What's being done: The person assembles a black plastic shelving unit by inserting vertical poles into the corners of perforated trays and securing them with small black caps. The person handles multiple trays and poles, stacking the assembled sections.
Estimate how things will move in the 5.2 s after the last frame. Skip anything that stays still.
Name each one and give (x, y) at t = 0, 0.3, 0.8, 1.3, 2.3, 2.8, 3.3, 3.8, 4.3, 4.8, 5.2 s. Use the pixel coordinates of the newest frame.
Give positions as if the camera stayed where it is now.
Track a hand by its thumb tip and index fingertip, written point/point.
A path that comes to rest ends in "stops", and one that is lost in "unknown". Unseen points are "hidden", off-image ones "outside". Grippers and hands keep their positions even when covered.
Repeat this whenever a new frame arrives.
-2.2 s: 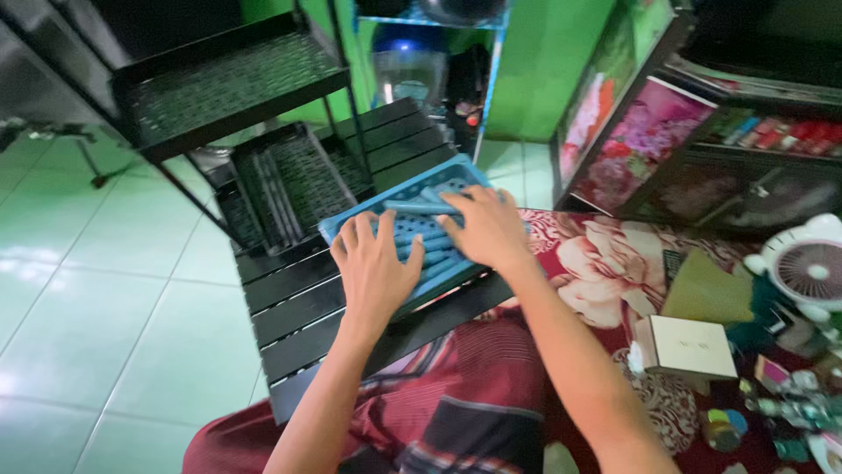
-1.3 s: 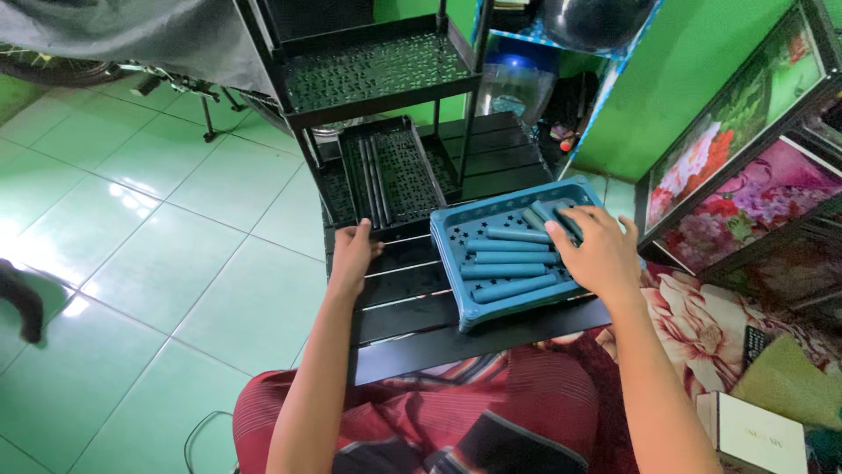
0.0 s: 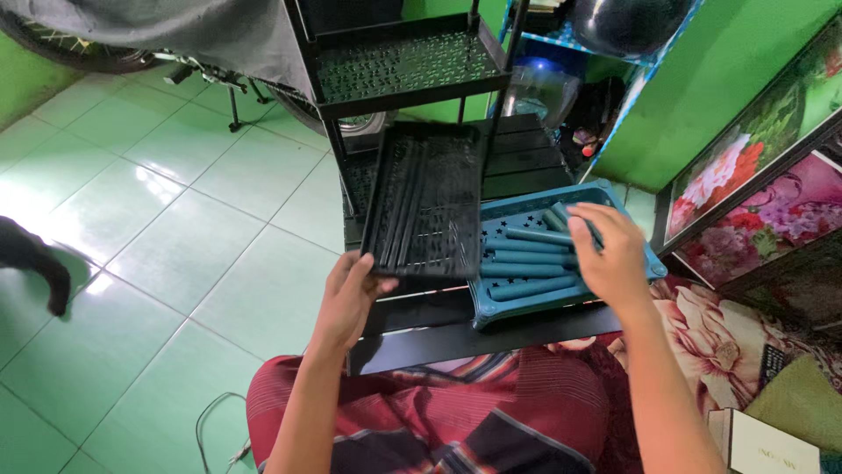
black perforated tray: (425, 200) (443, 253) (452, 250) (443, 225) (433, 239) (434, 235) (432, 236) (443, 229) (447, 225) (454, 228) (455, 240)
bunch of black poles: (404, 204) (415, 244) (435, 224) (427, 198) (427, 212) (425, 211) (425, 213) (437, 212) (440, 213) (444, 218) (446, 231)
left hand: (365, 257)/(376, 257) (356, 288)/(367, 283) (341, 270)/(369, 249) (444, 286)/(430, 253) (453, 278)/(449, 257) (448, 280)/(440, 254) (444, 280)/(442, 257) (450, 275)/(449, 250) (453, 272)/(453, 250) (449, 269)/(451, 250) (370, 275)/(398, 264)
right hand: (575, 221)/(574, 210) (553, 215)/(558, 201) (539, 241)/(555, 217) (525, 251)/(553, 233) (481, 276)/(503, 271) (568, 254)/(563, 248) (539, 279)/(539, 274) (542, 276)/(533, 259) (543, 270)/(529, 264) (557, 260)/(540, 262) (560, 263)/(542, 264)

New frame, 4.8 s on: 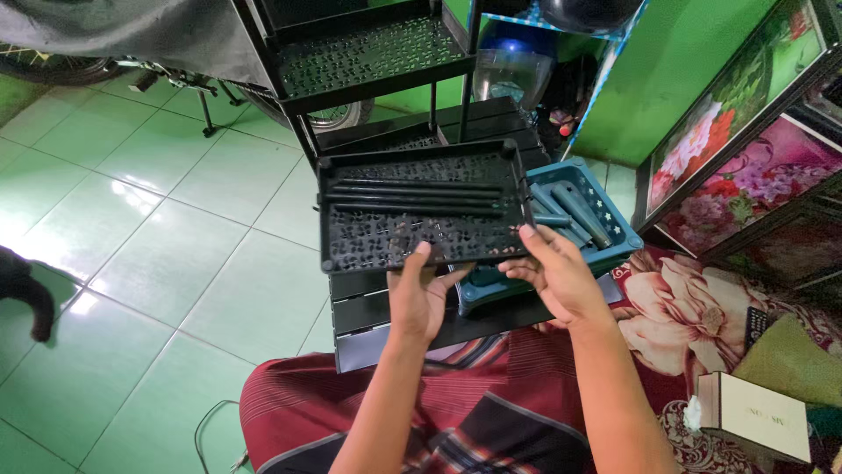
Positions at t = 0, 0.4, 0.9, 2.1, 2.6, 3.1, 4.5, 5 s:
black perforated tray: (425, 207) (428, 219) (418, 217) (433, 240) (424, 240) (340, 229) (444, 232) (444, 230)
bunch of black poles: (414, 198) (415, 211) (395, 212) (404, 223) (518, 159) (514, 207) (566, 223) (566, 223)
left hand: (424, 248)/(425, 230) (346, 262)/(374, 249) (339, 268)/(366, 248) (353, 275)/(385, 269) (327, 277)/(360, 261) (256, 290)/(278, 265) (337, 231)/(343, 216) (333, 230)/(336, 226)
right hand: (529, 231)/(513, 235) (532, 234)/(515, 237) (515, 205)/(524, 190) (463, 247)/(453, 218) (544, 165)/(550, 149) (550, 232)/(555, 195) (544, 213)/(527, 209) (549, 211)/(532, 211)

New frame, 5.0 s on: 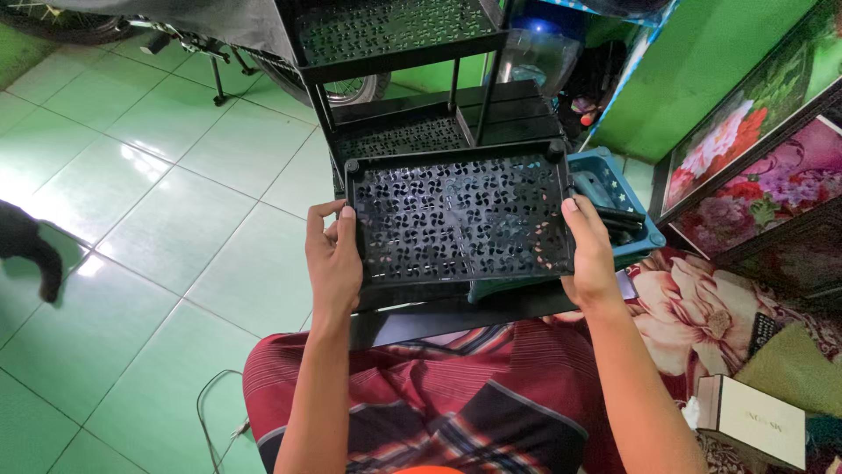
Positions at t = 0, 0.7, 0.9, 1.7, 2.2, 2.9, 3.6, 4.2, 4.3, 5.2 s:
black perforated tray: (460, 216) (444, 205) (444, 206) (450, 212) (450, 212) (483, 209) (488, 171) (391, 106) (370, 110) (372, 125)
left hand: (346, 210)/(348, 206) (350, 213)/(326, 210) (351, 217)/(326, 213) (318, 191)/(329, 206) (339, 164)/(364, 174) (351, 164)/(360, 172) (456, 229)/(463, 201) (365, 181)/(348, 167) (353, 177)/(337, 164) (325, 180)/(331, 162)
right hand: (571, 202)/(552, 202) (552, 224)/(533, 212) (539, 235)/(529, 214) (548, 243)/(537, 220) (575, 209)/(575, 184) (581, 150)/(571, 169) (620, 109)/(587, 138) (548, 181)/(551, 174) (546, 182)/(548, 179) (508, 194)/(504, 184)

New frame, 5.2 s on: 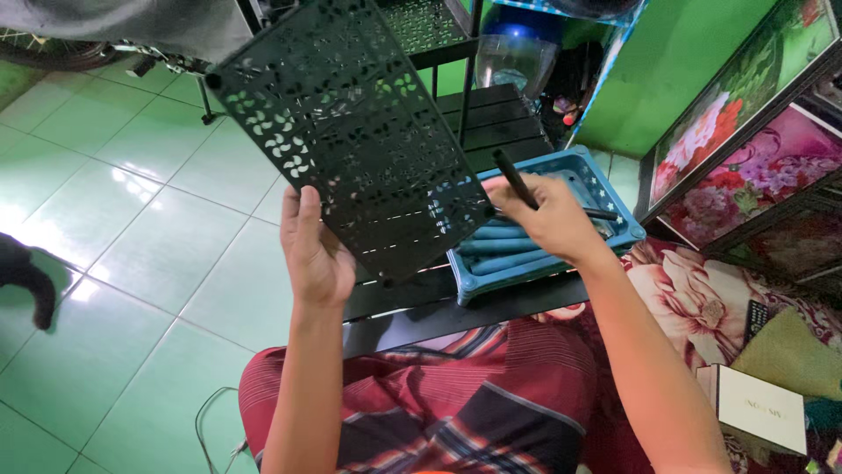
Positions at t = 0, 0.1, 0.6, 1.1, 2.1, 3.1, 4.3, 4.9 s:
black perforated tray: (353, 136) (362, 137) (428, 115) (409, 123) (301, 138) (326, 141) (357, 222) (370, 223)
black pole: (524, 191) (522, 194) (595, 178) (575, 161) (519, 269) (510, 250) (493, 254) (501, 232)
left hand: (308, 192)/(314, 174) (316, 188)/(322, 171) (394, 184)/(411, 151) (387, 201)/(392, 164) (339, 229)/(314, 193) (358, 223)/(339, 186) (346, 231)/(372, 182) (362, 234)/(381, 209)
right hand: (493, 198)/(490, 188) (489, 206)/(484, 198) (557, 176)/(542, 177) (548, 175)/(540, 168) (495, 286)/(457, 257) (471, 272)/(443, 247) (425, 266)/(465, 255) (423, 264)/(466, 242)

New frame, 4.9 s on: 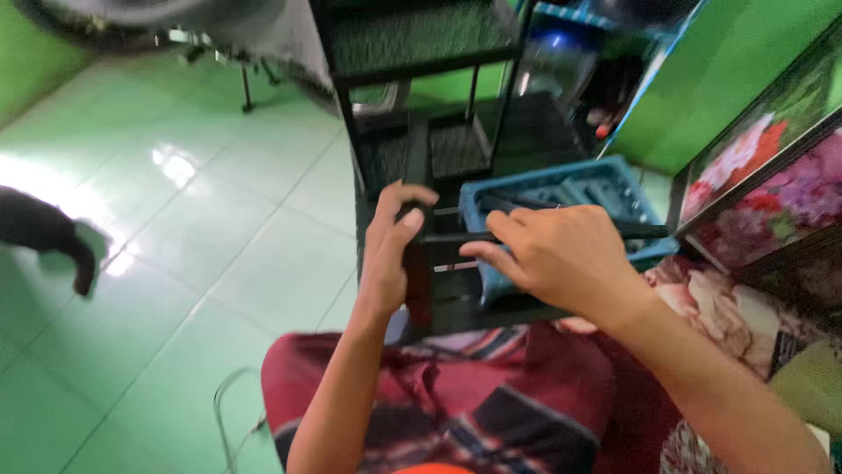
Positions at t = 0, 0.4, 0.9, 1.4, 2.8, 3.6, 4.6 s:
black perforated tray: (418, 217) (425, 219) (398, 221) (402, 229) (413, 198) (411, 210) (441, 217)
black pole: (546, 236) (477, 234) (313, 219) (241, 212) (244, 90) (245, 103) (318, 102)
black pole: hidden hidden hidden hidden (563, 213) (615, 224) (496, 286)
left hand: (411, 226)/(429, 205) (385, 229)/(396, 208) (307, 251)/(325, 229) (295, 239)/(334, 203) (404, 250)/(408, 217) (390, 260)/(393, 229) (426, 258)/(415, 228)
right hand: (467, 258)/(509, 243) (512, 244)/(538, 204) (490, 244)/(489, 227) (441, 262)/(437, 255) (582, 220)/(586, 210) (621, 211)/(606, 243) (457, 251)/(468, 222)

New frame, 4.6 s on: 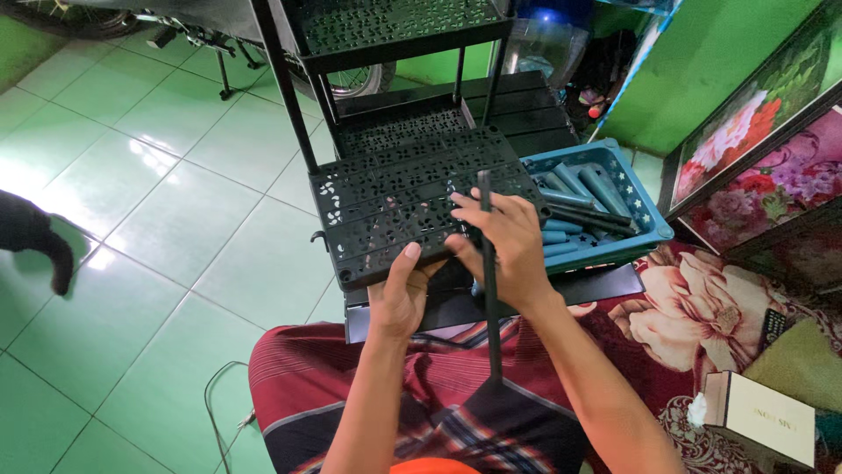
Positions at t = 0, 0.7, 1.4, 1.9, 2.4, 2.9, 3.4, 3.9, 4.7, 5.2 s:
black perforated tray: (428, 204) (431, 203) (430, 194) (442, 179) (455, 176) (453, 174) (466, 173) (465, 171) (456, 164) (346, 193)
black pole: (284, 82) (310, 83) (325, 84) (365, 79) (389, 71) (366, 65) (382, 54) (377, 59) (411, 56) (321, 57)
black pole: (489, 276) (480, 278) (586, 270) (511, 221) (484, 230) (453, 179) (443, 145) (489, 172) (529, 238) (472, 247)
left hand: (414, 249)/(401, 217) (322, 263)/(381, 208) (360, 249)/(396, 211) (355, 230)/(412, 220) (371, 221)/(416, 218) (363, 216)/(425, 206) (371, 211)/(424, 194) (373, 218)/(416, 200) (373, 219)/(412, 193) (276, 247)/(312, 209)
right hand: (446, 240)/(457, 209) (466, 249)/(458, 224) (488, 239)/(484, 245) (417, 228)/(426, 253) (402, 233)/(423, 240) (401, 225)/(414, 206) (408, 170)/(431, 203) (432, 168)/(461, 220) (460, 208)/(469, 255) (527, 219)/(538, 191)

